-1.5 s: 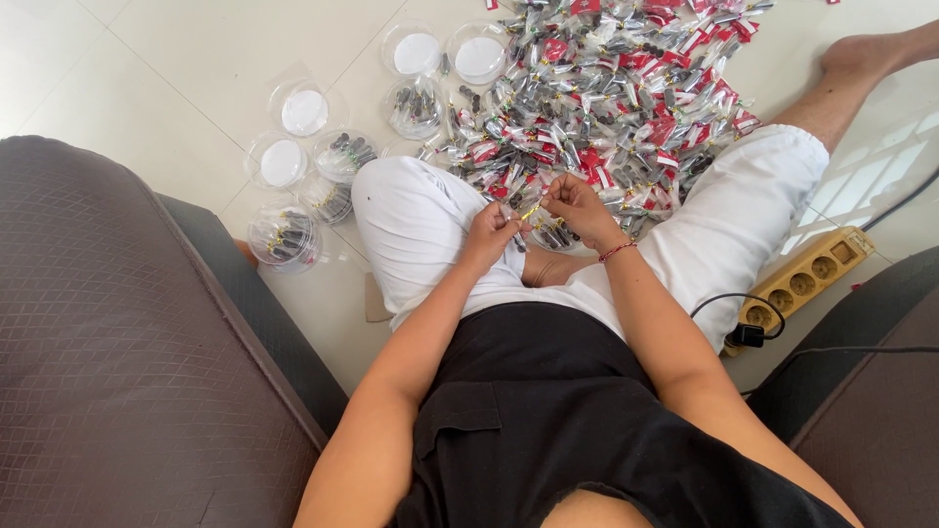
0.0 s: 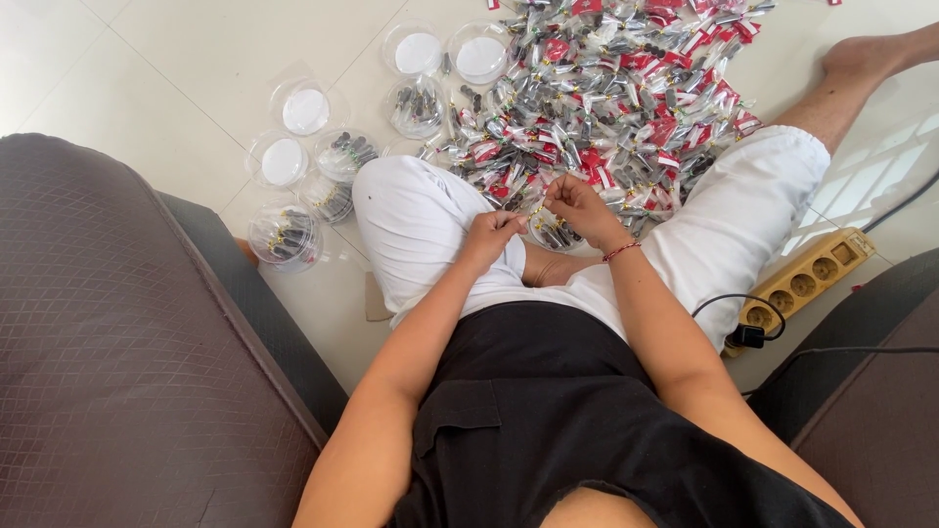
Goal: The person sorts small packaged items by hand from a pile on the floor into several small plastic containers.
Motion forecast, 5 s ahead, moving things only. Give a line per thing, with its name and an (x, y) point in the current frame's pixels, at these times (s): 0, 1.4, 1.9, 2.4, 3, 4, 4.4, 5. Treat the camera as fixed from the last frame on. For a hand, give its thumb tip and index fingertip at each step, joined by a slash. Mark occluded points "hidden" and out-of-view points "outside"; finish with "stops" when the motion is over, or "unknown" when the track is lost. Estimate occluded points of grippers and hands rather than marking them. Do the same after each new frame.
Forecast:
gold twist tie: (530, 211) (529, 203) (536, 204) (530, 191) (510, 204) (537, 239) (515, 241) (554, 212)
small clear packet with dark contents: (511, 219) (504, 224) (507, 226) (504, 224) (491, 209) hidden hidden hidden
left hand: (523, 217)/(526, 217) (522, 217)/(524, 221) (526, 221)/(526, 226) (521, 215)/(523, 219) (508, 198)/(508, 194) (534, 223)/(516, 246) (482, 200)/(480, 233) (487, 197)/(493, 228)
right hand: (543, 203)/(546, 193) (533, 193)/(534, 192) (548, 187)/(546, 184) (544, 178)/(543, 178) (512, 211)/(512, 215) (545, 242)/(553, 252) (538, 266)/(555, 276) (559, 253)/(563, 203)

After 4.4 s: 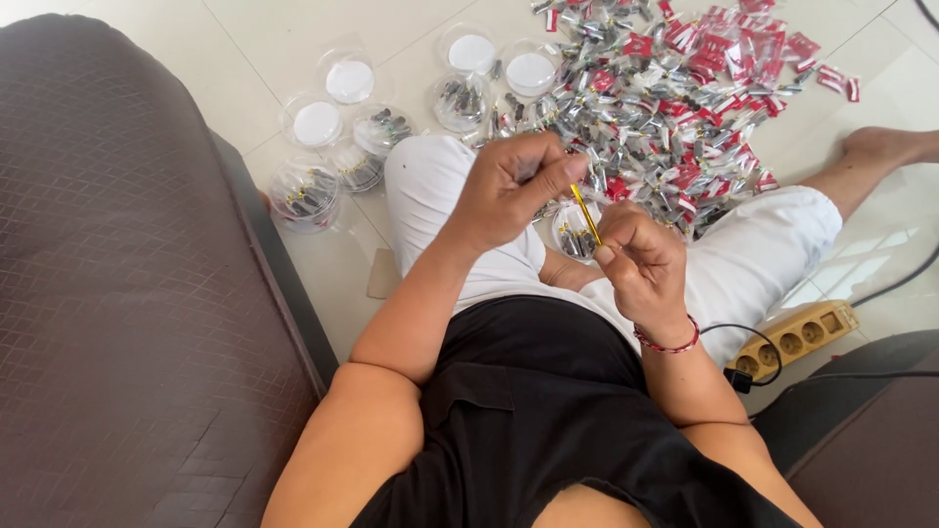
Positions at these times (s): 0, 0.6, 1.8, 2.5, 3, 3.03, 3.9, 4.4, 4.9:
gold twist tie: (585, 214) (629, 194) (681, 195) (683, 202) (687, 206) (688, 202) hidden hidden (643, 215)
left hand: (578, 161)/(562, 195) (581, 160)/(571, 195) (645, 233)/(654, 234) (647, 236)/(651, 234) (664, 239)/(666, 235) (665, 242)/(667, 238) (643, 205)/(644, 206) (643, 212)/(642, 194) (637, 208)/(621, 221)
right hand: (594, 247)/(605, 261) (619, 237)/(629, 193) (674, 201)/(662, 210) (837, 171)/(784, 159) (699, 189)/(702, 192) (709, 188)/(710, 189) (623, 225)/(651, 207) (636, 222)/(661, 207) (625, 228)/(654, 211)

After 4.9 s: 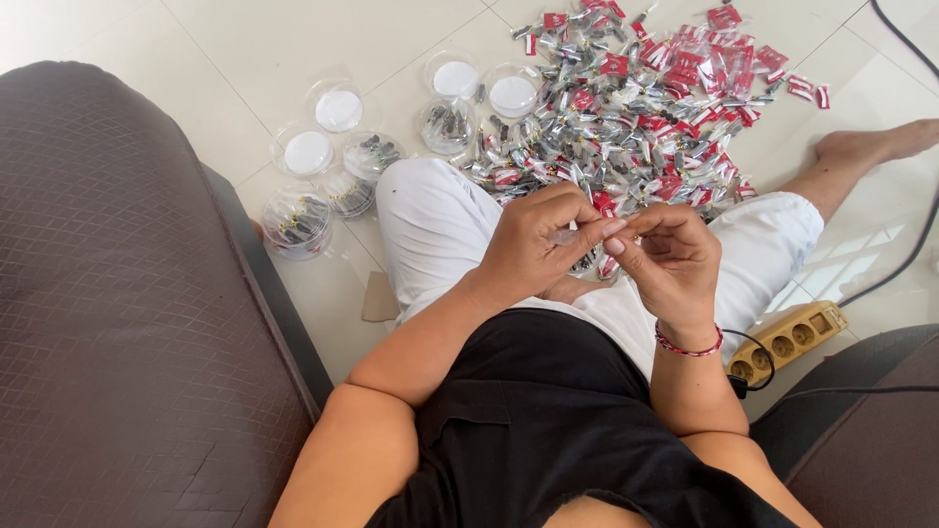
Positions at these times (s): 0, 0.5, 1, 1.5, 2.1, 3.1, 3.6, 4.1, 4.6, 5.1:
gold twist tie: (621, 229) (593, 214) (559, 162) (622, 208) (613, 216) (587, 220) (532, 183) (551, 219) (570, 254) (615, 220)
small clear packet with dark contents: hidden (525, 199) (470, 176) hidden hidden hidden (444, 181) (512, 209) (569, 233) (624, 205)
left hand: (612, 223)/(599, 236) (582, 184)/(566, 208) (516, 139)/(518, 167) (581, 197)/(582, 207) (616, 224)/(618, 200) (585, 190)/(579, 199) (496, 146)/(488, 157) (598, 218)/(594, 215) (554, 195)/(585, 156) (600, 228)/(608, 209)
right hand: (606, 242)/(632, 225) (614, 231)/(650, 216) (721, 191)/(737, 190) (646, 213)/(629, 203) (608, 224)/(609, 222) (591, 240)/(589, 255) (620, 234)/(614, 246) (592, 240)/(598, 201) (571, 255)/(572, 240) (631, 207)/(642, 199)

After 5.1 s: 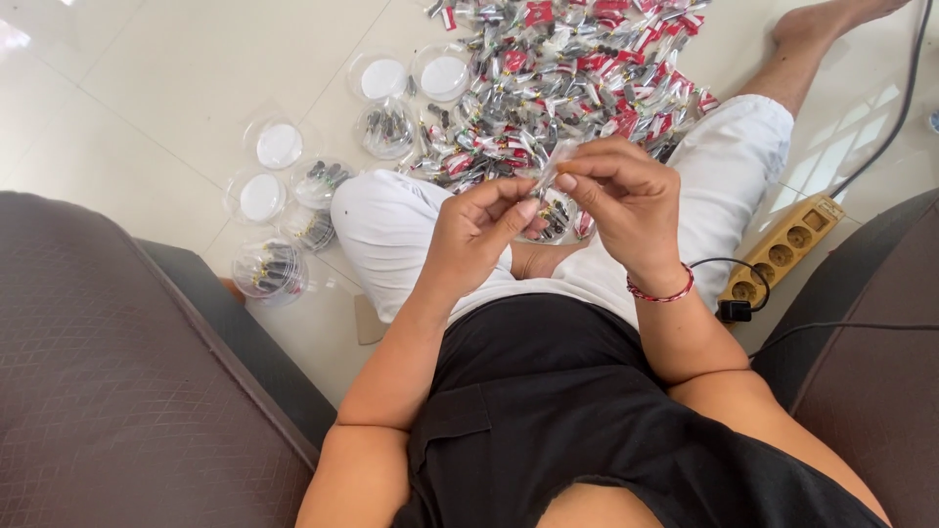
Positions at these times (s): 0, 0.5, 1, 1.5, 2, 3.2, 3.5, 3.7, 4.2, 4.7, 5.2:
gold twist tie: (544, 194) (534, 181) (533, 193) (538, 205) (544, 216) (530, 196) (531, 198) (533, 201) (532, 207) (537, 190) (535, 192)
small clear packet with dark contents: (549, 176) (539, 168) (536, 182) (545, 206) (548, 210) (528, 184) (528, 188) (531, 190) (538, 198) (539, 182) (541, 182)
left hand: (532, 206)/(537, 182) (524, 196)/(530, 170) (524, 189)/(529, 183) (529, 208)/(533, 209) (533, 213)/(520, 186) (518, 191)/(520, 190) (518, 194)/(520, 190) (520, 197)/(521, 191) (524, 189)/(522, 182) (533, 204)/(532, 184) (519, 201)/(523, 187)
right hand: (555, 177)/(563, 165) (542, 186)/(548, 173) (536, 191)/(545, 191) (545, 214)/(547, 197) (541, 220)/(545, 216) (541, 195)/(542, 194) (539, 196)/(542, 200) (539, 201)/(544, 203) (541, 202)/(547, 207) (542, 184)/(548, 198) (549, 194)/(554, 204)

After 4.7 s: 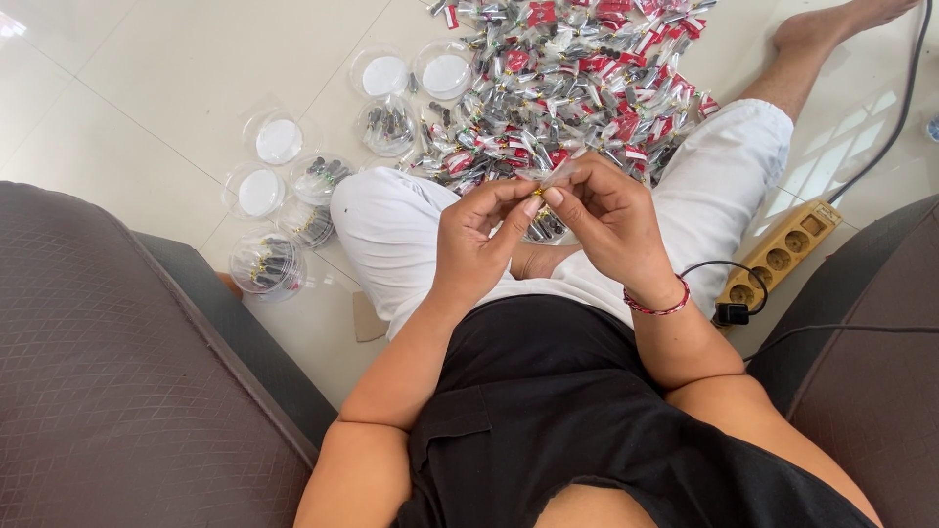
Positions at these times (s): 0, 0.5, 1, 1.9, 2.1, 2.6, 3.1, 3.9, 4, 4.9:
gold twist tie: (540, 191) (537, 193) (537, 190) (513, 179) (519, 180) (522, 189) (519, 185) (524, 192) (525, 194) (528, 214)
small clear packet with dark contents: (541, 183) (543, 183) (544, 181) (515, 164) (522, 167) (520, 171) (529, 172) (528, 175) (530, 178) (533, 205)
left hand: (535, 205)/(534, 185) (521, 201)/(525, 188) (528, 200)/(532, 185) (496, 183)/(500, 176) (503, 188)/(510, 176) (504, 183)/(513, 182) (509, 188)/(519, 183) (511, 183)/(517, 192) (513, 184)/(519, 194) (525, 207)/(511, 183)
right hand: (545, 185)/(550, 199) (552, 195)/(556, 205) (548, 194)/(547, 204) (533, 195)/(530, 196) (541, 199)/(537, 190) (535, 192)/(532, 183) (530, 191)/(531, 197) (532, 194)/(531, 195) (528, 203)/(530, 198) (525, 215)/(532, 211)

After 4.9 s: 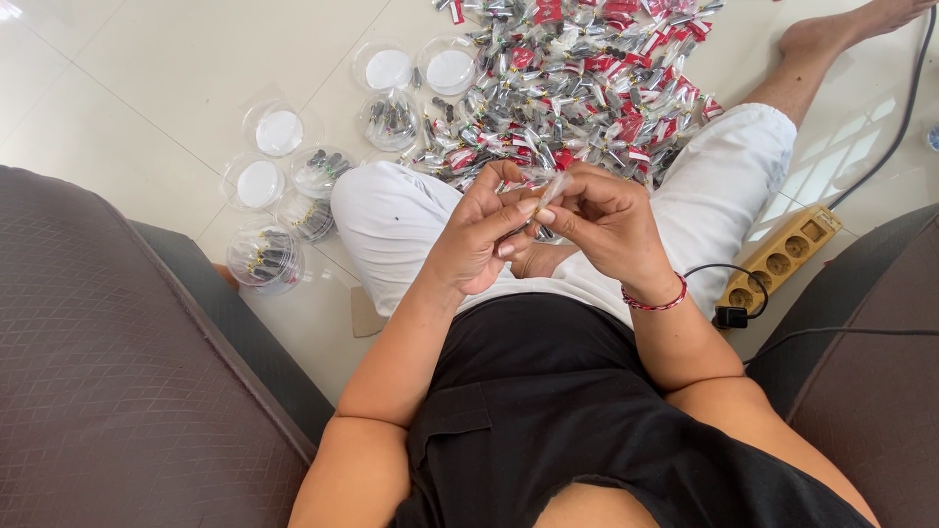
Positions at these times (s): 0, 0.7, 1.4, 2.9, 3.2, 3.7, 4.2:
gold twist tie: (536, 211) (538, 193) (538, 203) (551, 192) (554, 191) (543, 188) (557, 187)
small clear packet with dark contents: (541, 202) (543, 181) (537, 205) (534, 184) (540, 179) (536, 188) (539, 178)
left hand: (532, 204)/(519, 180) (531, 187)/(529, 188) (534, 193)/(538, 197) (527, 184)/(528, 188) (526, 184)/(528, 191) (528, 180)/(533, 183) (529, 177)/(528, 174)
right hand: (533, 213)/(540, 209) (542, 190)/(550, 204) (534, 203)/(542, 202) (545, 198)/(542, 193) (550, 189)/(547, 184) (552, 184)/(548, 191) (544, 185)/(545, 191)

